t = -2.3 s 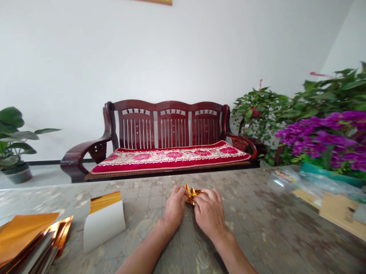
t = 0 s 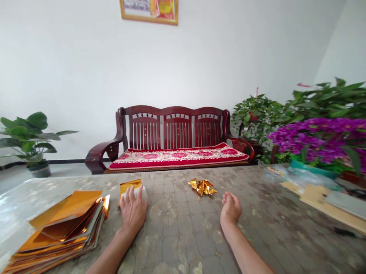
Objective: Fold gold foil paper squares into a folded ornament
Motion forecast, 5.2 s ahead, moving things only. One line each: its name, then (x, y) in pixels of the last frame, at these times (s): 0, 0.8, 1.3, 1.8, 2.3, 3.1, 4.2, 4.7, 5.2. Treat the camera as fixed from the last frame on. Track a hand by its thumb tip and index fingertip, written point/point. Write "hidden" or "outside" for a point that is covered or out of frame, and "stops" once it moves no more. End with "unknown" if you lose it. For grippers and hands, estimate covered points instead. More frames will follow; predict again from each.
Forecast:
gold foil square with white back: (134, 199) (155, 203) (173, 194) (176, 211) (176, 210) (162, 203) (155, 197) stops
folded gold foil ingot: (194, 185) (194, 185) (194, 185) (194, 185) (194, 185) (195, 186) (188, 187) (173, 190) (171, 190)
left hand: (145, 198)/(141, 187) (155, 207)/(160, 204) (161, 217)/(167, 211) (170, 225)/(171, 227) (170, 224)/(169, 228) (170, 221)/(166, 220) (161, 201)/(164, 198) (176, 184)/(177, 189) (172, 182)/(173, 186)
right hand: (230, 193)/(225, 192) (177, 197)/(175, 195) (182, 195)/(182, 188) (189, 221)/(185, 222) (188, 224)/(185, 225) (203, 187)/(198, 182) (190, 185)/(187, 178) (176, 189)/(173, 178) (180, 197)/(176, 192)

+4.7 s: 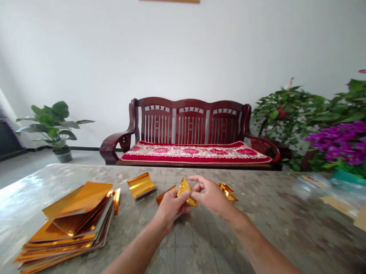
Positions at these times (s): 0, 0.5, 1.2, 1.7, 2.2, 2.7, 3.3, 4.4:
left hand: (194, 189)/(193, 193) (189, 186)/(188, 189) (195, 192)/(192, 194) (199, 200)/(193, 198) (197, 198)/(194, 201) (201, 205)/(197, 204) (199, 206)/(192, 200) (195, 202)/(187, 196)
right hand: (191, 193)/(188, 180) (198, 204)/(193, 198) (197, 199)/(196, 203) (198, 200)/(199, 203) (196, 206)/(197, 208) (199, 202)/(200, 196) (197, 206)/(198, 198) (198, 205)/(193, 202)

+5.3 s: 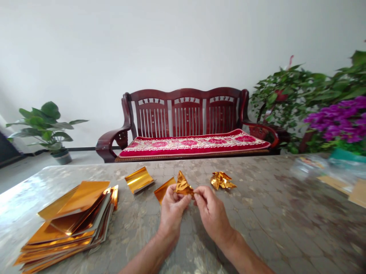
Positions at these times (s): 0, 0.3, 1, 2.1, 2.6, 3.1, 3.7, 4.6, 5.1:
folded gold foil ingot: (183, 185) (183, 185) (182, 188) (187, 186) (190, 188) (186, 192) (189, 193) stops
left hand: (192, 193)/(183, 189) (192, 194)/(184, 188) (192, 194)/(185, 190) (187, 190)/(182, 189) (190, 192)/(185, 190) (179, 183)/(182, 182) (184, 186)/(185, 190) (184, 187)/(183, 190) (185, 192)/(185, 194)
right hand: (197, 194)/(194, 194) (195, 195)/(195, 185) (197, 197)/(192, 184) (201, 198)/(194, 180) (199, 195)/(195, 181) (197, 194)/(192, 187) (199, 196)/(191, 188) (200, 191)/(198, 195) (199, 193)/(197, 198)

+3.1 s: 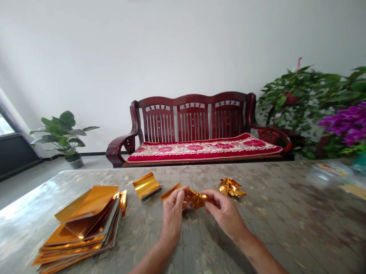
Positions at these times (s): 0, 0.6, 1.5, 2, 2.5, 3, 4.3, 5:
folded gold foil ingot: (194, 199) (197, 201) (200, 199) (200, 200) (202, 204) (201, 206) (200, 204) (200, 197)
left hand: (186, 189)/(190, 188) (191, 193)/(193, 197) (191, 194)/(190, 197) (193, 199)/(193, 201) (198, 202)/(197, 206) (197, 204)/(198, 208) (189, 197)/(191, 203) (189, 195)/(190, 196)
right hand: (205, 201)/(200, 194) (207, 204)/(199, 195) (208, 198)/(207, 203) (207, 200)/(205, 205) (206, 202)/(205, 208) (205, 203)/(204, 212) (211, 199)/(207, 207) (213, 200)/(208, 191)

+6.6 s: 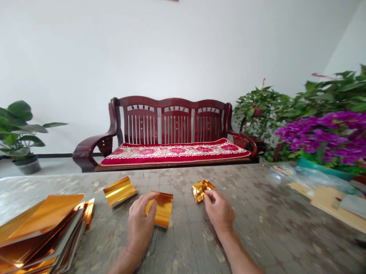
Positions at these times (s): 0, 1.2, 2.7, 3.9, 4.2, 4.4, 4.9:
gold foil square with white back: (161, 209) (156, 223) (159, 215) (156, 211) stops
folded gold foil ingot: hidden hidden hidden (209, 192) (216, 182) (191, 195) (158, 222)
left hand: (154, 202)/(158, 196) (148, 237)/(154, 242) (151, 237)/(159, 224) (152, 236)/(158, 224) (152, 230)/(155, 220) (159, 222)/(158, 210) (164, 226)/(155, 202)
right hand: (208, 194)/(206, 192) (169, 224)/(166, 227) (184, 228)/(170, 220) (215, 195)/(215, 196) (222, 189)/(222, 190) (201, 198)/(201, 198) (170, 219)/(171, 219)

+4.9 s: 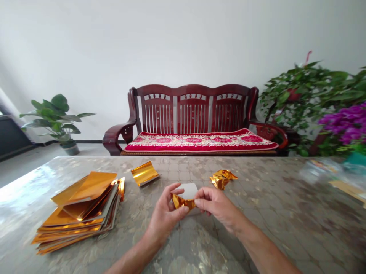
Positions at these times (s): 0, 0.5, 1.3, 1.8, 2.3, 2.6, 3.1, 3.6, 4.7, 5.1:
left hand: (190, 207)/(179, 185) (188, 200)/(183, 196) (191, 206)/(184, 193) (184, 205)/(172, 182) (184, 206)/(170, 179) (185, 206)/(169, 179) (168, 188)/(174, 181) (183, 199)/(184, 190) (183, 202)/(180, 199) (177, 199)/(175, 200)
right hand: (195, 201)/(195, 202) (189, 200)/(186, 195) (192, 204)/(187, 198) (192, 206)/(186, 192) (196, 207)/(186, 191) (197, 206)/(185, 194) (198, 196)/(193, 187) (201, 199)/(193, 192) (199, 197)/(193, 192) (195, 200)/(191, 200)

